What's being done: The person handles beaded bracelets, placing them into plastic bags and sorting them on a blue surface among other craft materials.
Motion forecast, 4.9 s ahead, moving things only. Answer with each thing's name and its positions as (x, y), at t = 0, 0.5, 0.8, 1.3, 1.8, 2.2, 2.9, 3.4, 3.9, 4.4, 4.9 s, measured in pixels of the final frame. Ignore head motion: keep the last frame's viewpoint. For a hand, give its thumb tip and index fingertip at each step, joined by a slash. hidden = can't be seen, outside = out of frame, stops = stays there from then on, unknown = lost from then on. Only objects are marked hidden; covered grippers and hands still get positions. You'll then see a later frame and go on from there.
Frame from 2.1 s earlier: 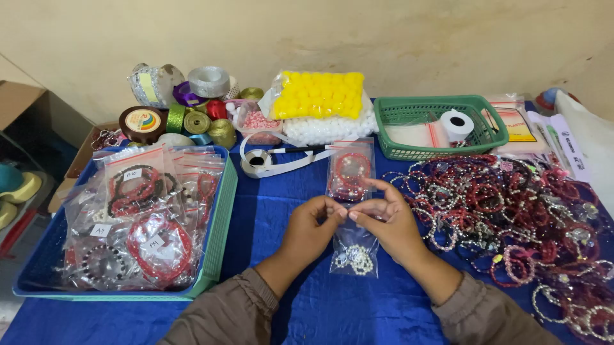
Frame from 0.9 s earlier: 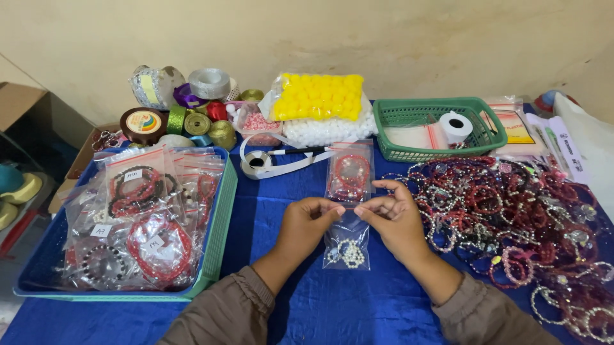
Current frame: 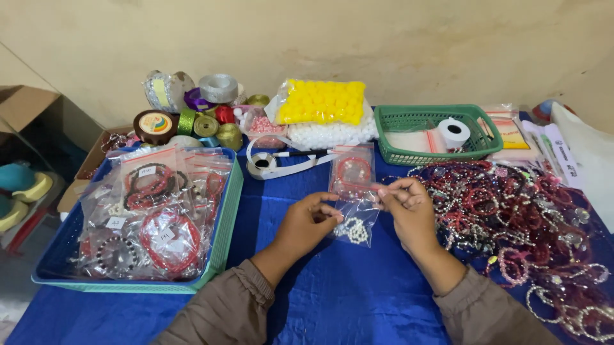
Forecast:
clear bag with white pearl bracelets: (356, 218) (352, 203) (356, 177) (358, 169) (373, 167) hidden hidden hidden hidden hidden (358, 182)
clear zip bag: hidden hidden hidden hidden hidden hidden hidden (426, 142) (428, 140) (423, 145) (355, 215)
left hand: (341, 219)/(338, 199) (336, 200)/(337, 185) (339, 175)/(336, 152) (351, 175)/(350, 160) (366, 175)/(364, 162) (411, 141)/(410, 132) (405, 140)/(405, 136) (407, 138)/(407, 135) (416, 129)/(421, 121) (412, 145)/(415, 145) (358, 192)/(358, 188)
right hand: (384, 191)/(389, 188) (369, 203)/(367, 190) (369, 183)/(371, 158) (368, 173)/(364, 159) (381, 172)/(383, 164) (437, 139)/(439, 134) (432, 141)/(435, 132) (438, 134)/(437, 130) (442, 131)/(444, 130) (434, 146)/(432, 140) (387, 200)/(381, 187)

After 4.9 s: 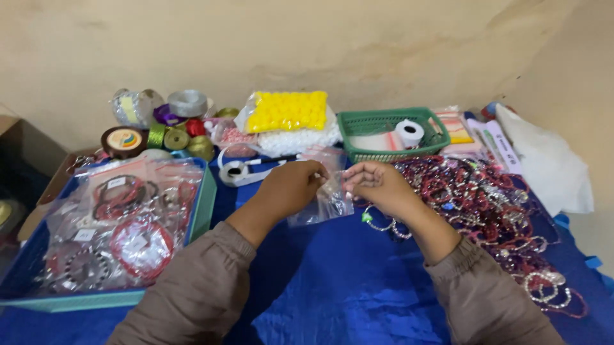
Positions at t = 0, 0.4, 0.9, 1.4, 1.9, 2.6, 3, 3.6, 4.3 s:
clear zip bag: (322, 204) (311, 224) (311, 226) (313, 227) (314, 229) (314, 231) (311, 229) (309, 232) (313, 222)
left hand: (323, 182)/(322, 179) (310, 208)/(309, 197) (314, 211)/(311, 212) (314, 213)/(310, 211) (314, 216)/(311, 212) (314, 212)/(312, 209) (312, 211)/(310, 211) stops
right hand: (350, 189)/(344, 178) (322, 217)/(322, 203) (318, 221)/(319, 209) (321, 220)/(316, 208) (322, 221)/(317, 208) (323, 216)/(321, 212) (315, 230)/(318, 208) (319, 224)/(317, 207) (329, 212)/(325, 202)

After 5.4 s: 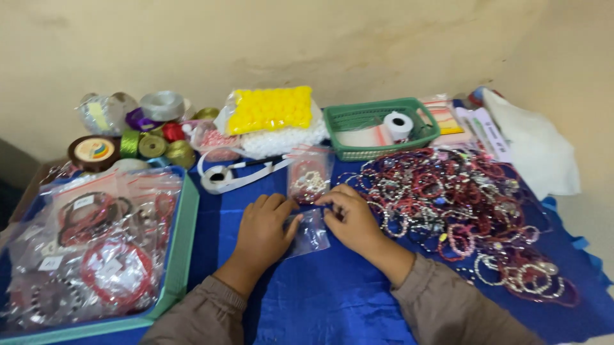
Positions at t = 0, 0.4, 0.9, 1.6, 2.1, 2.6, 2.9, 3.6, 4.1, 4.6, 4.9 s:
clear zip bag: (308, 233) (321, 240) (302, 231) stops
black and silver bead bracelet: hidden hidden hidden hidden hidden (404, 167) (407, 176) (398, 168) (351, 177) (305, 214) (298, 225)
black and silver bead bracelet with charm: hidden hidden hidden hidden hidden (408, 170) (412, 175) (401, 168) (355, 178) (310, 215) (304, 223)
silver bead bracelet: hidden hidden hidden hidden hidden hidden hidden (399, 182) (356, 192) (313, 235) (305, 246)
left hand: (301, 219)/(294, 209) (334, 212)/(328, 206) (402, 184)/(395, 177) (393, 172)/(387, 154) (390, 160)/(385, 158) (398, 176)/(393, 167) (405, 192)/(397, 183) (399, 171)/(394, 164) (351, 179)/(349, 178) (301, 216)/(299, 214) (291, 225)/(290, 215)
right hand: (325, 212)/(319, 203) (364, 193)/(365, 187) (429, 154)/(431, 150) (425, 157)/(427, 154) (425, 160)/(422, 158) (415, 176)/(416, 171) (415, 188)/(404, 172) (401, 171)/(400, 163) (358, 178)/(356, 172) (316, 217)/(313, 212) (314, 223)/(310, 219)

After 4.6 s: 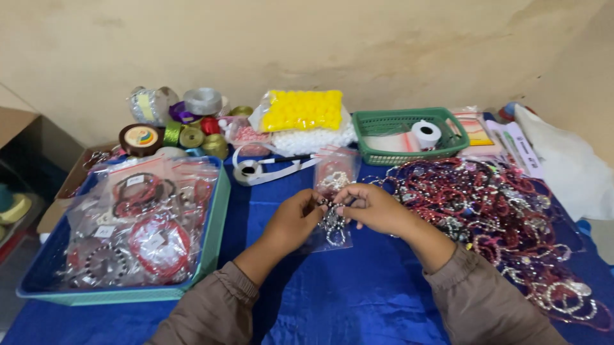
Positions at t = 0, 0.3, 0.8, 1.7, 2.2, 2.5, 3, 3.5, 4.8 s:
black and silver bead bracelet: (328, 208) (314, 214) (318, 204) (306, 203) (318, 201) (315, 204) (309, 200) (318, 206) (350, 208)
black and silver bead bracelet with charm: (333, 209) (326, 217) (331, 211) (313, 207) (325, 209) (328, 209) (351, 202) (354, 215) (362, 210)
silver bead bracelet: (335, 228) (326, 238) (330, 223) (367, 211) hidden hidden hidden hidden hidden
left hand: (325, 209)/(323, 207) (315, 217)/(314, 208) (307, 214)/(313, 210) (304, 212)/(309, 201) (316, 213)/(320, 202) (312, 209)/(315, 201) (310, 206)/(315, 202) (319, 223)/(325, 204) (325, 226)/(319, 216)
right hand: (339, 211)/(336, 206) (335, 218)/(332, 213) (352, 202)/(345, 198) (397, 187)/(391, 185) (332, 217)/(334, 202) (340, 209)/(342, 207) (355, 193)/(352, 204) (350, 212)/(348, 211) (352, 211)/(352, 205)

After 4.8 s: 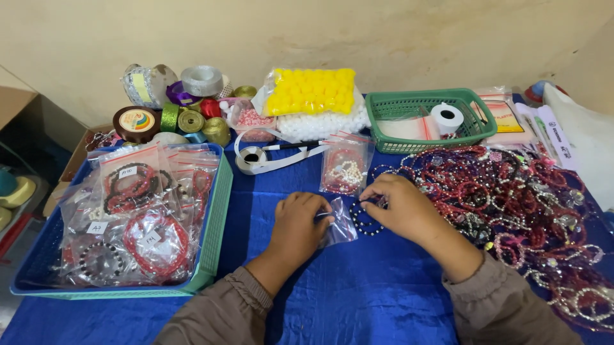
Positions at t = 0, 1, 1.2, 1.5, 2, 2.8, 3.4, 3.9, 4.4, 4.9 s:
black and silver bead bracelet with charm: (375, 205) hidden hidden hidden (380, 210) (366, 202) (358, 202) (345, 219) (335, 217) (340, 235)
left hand: (333, 222)/(327, 212) (351, 242)/(342, 191) (352, 245)/(345, 199) (355, 249)/(349, 206) (350, 238)/(340, 205) (353, 240)/(338, 196) (354, 244)/(341, 195) (356, 245)/(344, 198) (356, 236)/(336, 191) (342, 224)/(343, 211)
right hand: (364, 207)/(364, 200) (349, 212)/(353, 209) (345, 226)/(352, 210) (342, 221)/(349, 206) (363, 208)/(360, 198) (372, 206)/(371, 200) (363, 203)/(361, 199) (357, 221)/(356, 212) (344, 222)/(345, 217) (358, 197)/(351, 191)

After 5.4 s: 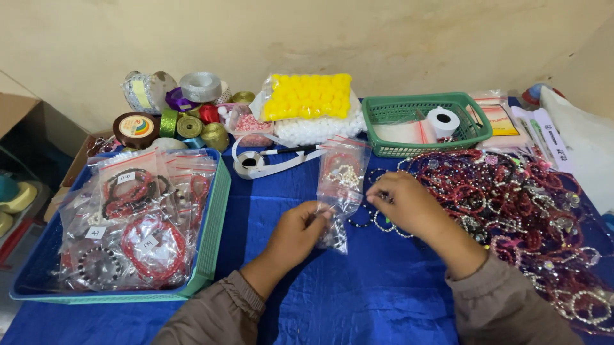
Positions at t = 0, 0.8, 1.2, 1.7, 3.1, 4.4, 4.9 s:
clear zip bag: (333, 227) (337, 239) (332, 234) (330, 222) (340, 233) (353, 237) (353, 237)
black and silver bead bracelet: (361, 213) (359, 198) (352, 201) (348, 209) (344, 228) hidden (342, 248)
black and silver bead bracelet with charm: (333, 236) (332, 243) (327, 241) (325, 233) (340, 246) hidden (337, 259)
bead bracelet with green charm: (386, 220) (386, 220) (386, 220) (386, 220) (386, 220) (386, 220) (402, 179)
left hand: (328, 216)/(335, 215) (353, 278)/(339, 214) (348, 257)/(336, 212) (350, 243)/(329, 196) (337, 221)/(339, 211) (389, 207)/(387, 198) (376, 177)/(375, 170)
right hand: (370, 202)/(371, 197) (365, 199)/(367, 196) (369, 195)/(362, 192) (372, 197)/(363, 197) (352, 204)/(348, 200) (410, 213)/(413, 206) (432, 166)/(436, 162)

